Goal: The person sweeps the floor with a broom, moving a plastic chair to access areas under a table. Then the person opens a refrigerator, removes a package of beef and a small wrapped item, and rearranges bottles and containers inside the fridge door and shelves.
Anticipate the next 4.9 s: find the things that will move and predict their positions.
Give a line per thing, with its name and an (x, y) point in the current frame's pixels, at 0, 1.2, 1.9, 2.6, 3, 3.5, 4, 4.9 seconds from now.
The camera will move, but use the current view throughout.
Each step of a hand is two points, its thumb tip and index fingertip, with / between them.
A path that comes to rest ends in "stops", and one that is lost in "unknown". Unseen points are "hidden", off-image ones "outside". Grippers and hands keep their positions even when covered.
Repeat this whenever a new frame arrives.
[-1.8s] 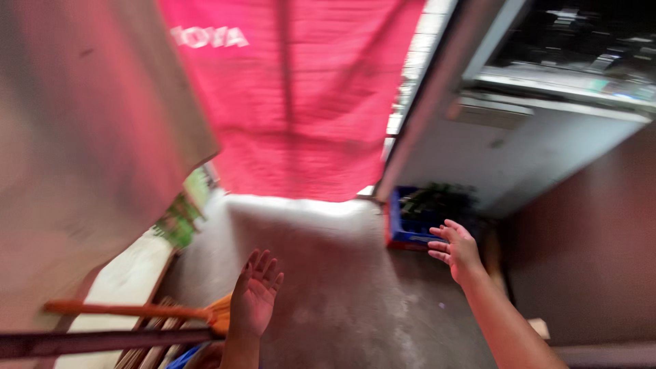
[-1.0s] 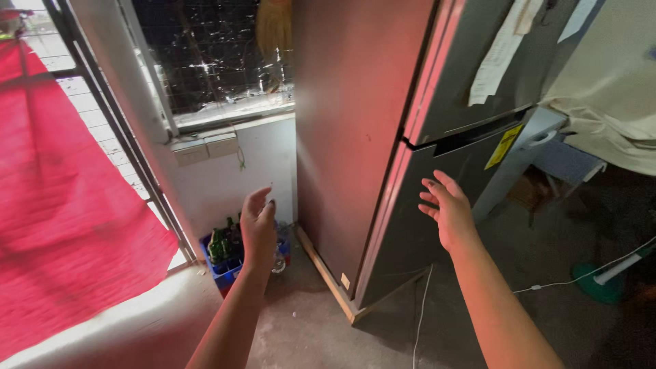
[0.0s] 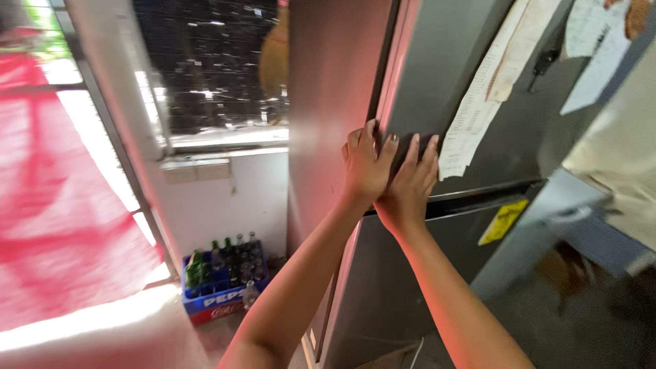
gray upper freezer door: (492, 77) outside outside outside stops
left hand: (390, 137)/(374, 121) (556, 239)/(553, 224) (452, 152)/(456, 139) outside outside outside outside outside
right hand: (370, 173)/(419, 136) outside outside outside outside outside outside outside

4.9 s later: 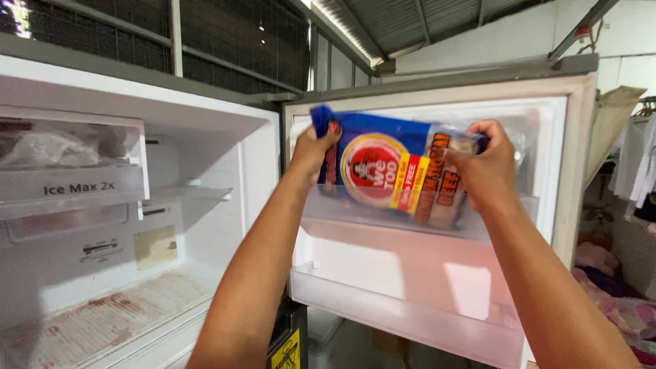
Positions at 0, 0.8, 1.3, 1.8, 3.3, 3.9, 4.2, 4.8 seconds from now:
blue bag of beef siomai: (395, 167) (403, 128) (372, 119) (276, 126) (187, 180) (198, 172) stops
clear pack of sausages: (507, 164) (507, 164) (507, 164) (507, 164) (507, 164) (507, 164) (415, 169) (426, 135)
left hand: (340, 130)/(340, 127) (359, 77)/(347, 51) unknown
right hand: (443, 151)/(466, 132) (467, 128)/(500, 119) (430, 132)/(471, 101) (325, 160)/(330, 141) (336, 180)/(342, 158) (418, 163)/(439, 120) (446, 175)/(493, 131) (477, 105)/(489, 112)

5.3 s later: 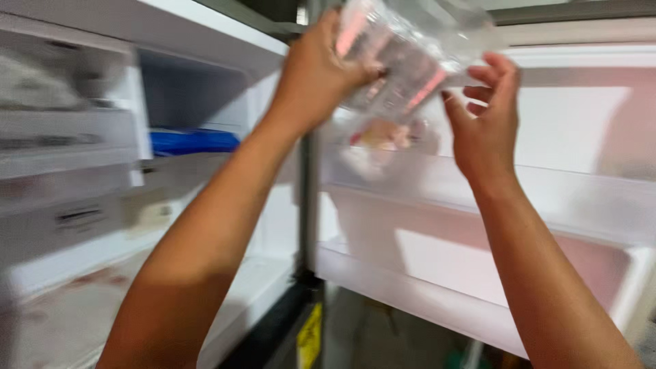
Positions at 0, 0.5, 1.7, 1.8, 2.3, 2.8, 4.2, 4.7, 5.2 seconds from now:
gray upper freezer door: (482, 200) (482, 200) (482, 200) (482, 200) (482, 200) (482, 200) (482, 200) (482, 200) (524, 205)
clear pack of sausages: (400, 62) (226, 111) (190, 129) stops
small clear food pack with pink label: (381, 141) (367, 130) (418, 125) (434, 112) (291, 68) (220, 107) hidden (237, 130) (237, 130)
left hand: (383, 75)/(353, 13) (215, 107)/(218, 105) (374, 133)/(348, 73) (392, 132)/(359, 71) (275, 75)/(264, 42) (241, 112)/(241, 99) (264, 132)/(247, 93) (432, 245)/(433, 194) (541, 345)/(532, 264)
right hand: (447, 95)/(483, 60) (355, 138)/(373, 111) (426, 117)/(439, 106) (439, 99)/(450, 88) (399, 152)/(415, 140) (397, 161)/(415, 160) (408, 157)/(425, 155) unknown

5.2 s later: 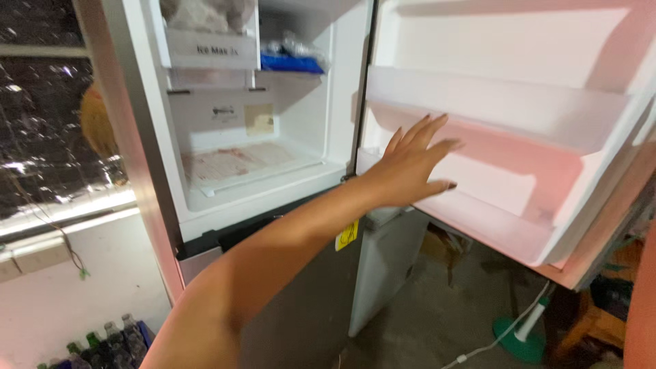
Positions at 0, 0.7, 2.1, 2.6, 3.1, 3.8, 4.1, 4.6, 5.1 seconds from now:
gray upper freezer door: (497, 118) (461, 130) (300, 80) (287, 93) (282, 97) (188, 193) stops
gray lower refrigerator door: (297, 302) (297, 302) (297, 302) (297, 302) (297, 302) (286, 304) (290, 300) (288, 310) (304, 331)
left hand: (449, 189)/(460, 143) (442, 200)/(446, 132) (194, 103)/(156, 72) (178, 104)/(129, 68) (166, 108)/(122, 75) (161, 138)/(121, 107) (163, 142)/(122, 107) (167, 145)/(126, 110) (169, 181)/(120, 147)
right hand: (623, 106)/(649, 108) (546, 146)/(650, 123) (164, 154)/(177, 90) (143, 166)/(155, 99) (147, 177)/(150, 115) (214, 236)/(230, 240) (209, 255)/(223, 255) (208, 237)/(234, 258) (267, 259)/(291, 278)

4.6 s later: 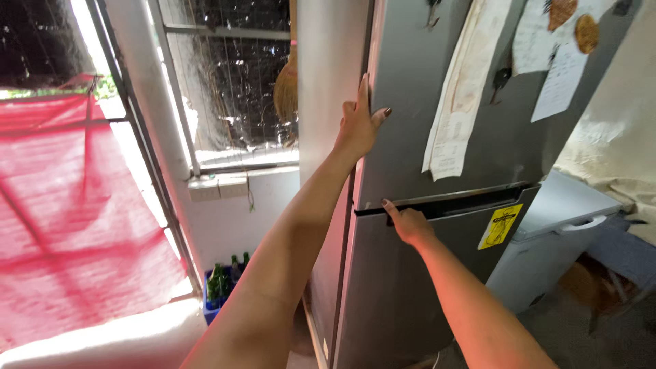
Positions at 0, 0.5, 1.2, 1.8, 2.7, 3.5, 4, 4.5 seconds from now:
gray lower refrigerator door: (420, 287) (439, 314) (551, 308) (586, 319) outside stops
plastic bottle with dark blue label and cap: hidden hidden (491, 330) (491, 330) outside outside outside (609, 368)
left hand: (387, 113)/(362, 77) (379, 145)/(353, 109) (407, 237)/(390, 206) (393, 331)/(385, 310) outside outside/(567, 365) outside/(581, 348) outside/(585, 346)
right hand: (385, 201)/(396, 225) (437, 238)/(451, 262) (630, 293)/outside outside outside outside/(609, 364) (590, 367)/(604, 359) outside/(642, 351)

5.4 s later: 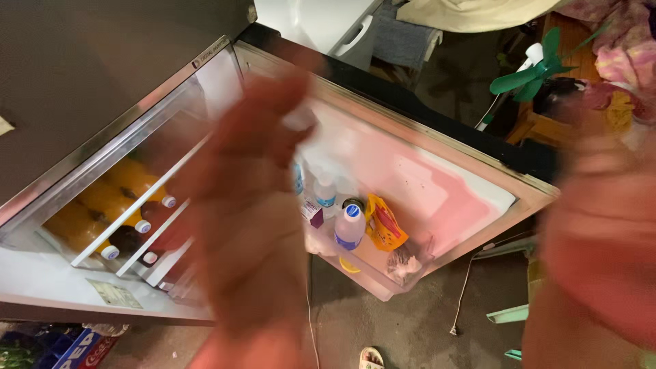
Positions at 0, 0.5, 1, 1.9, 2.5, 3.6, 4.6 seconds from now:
plastic bottle with dark blue label and cap: (350, 228) (350, 228) (350, 228) (360, 212) (364, 198) (364, 196) (373, 194)
yellow-orange pouch: (384, 223) (384, 223) (384, 223) (384, 223) (428, 205) (407, 191) (424, 195)
small bottle with light blue label: (325, 193) (325, 193) (325, 193) (325, 193) hidden (351, 174) (330, 164)

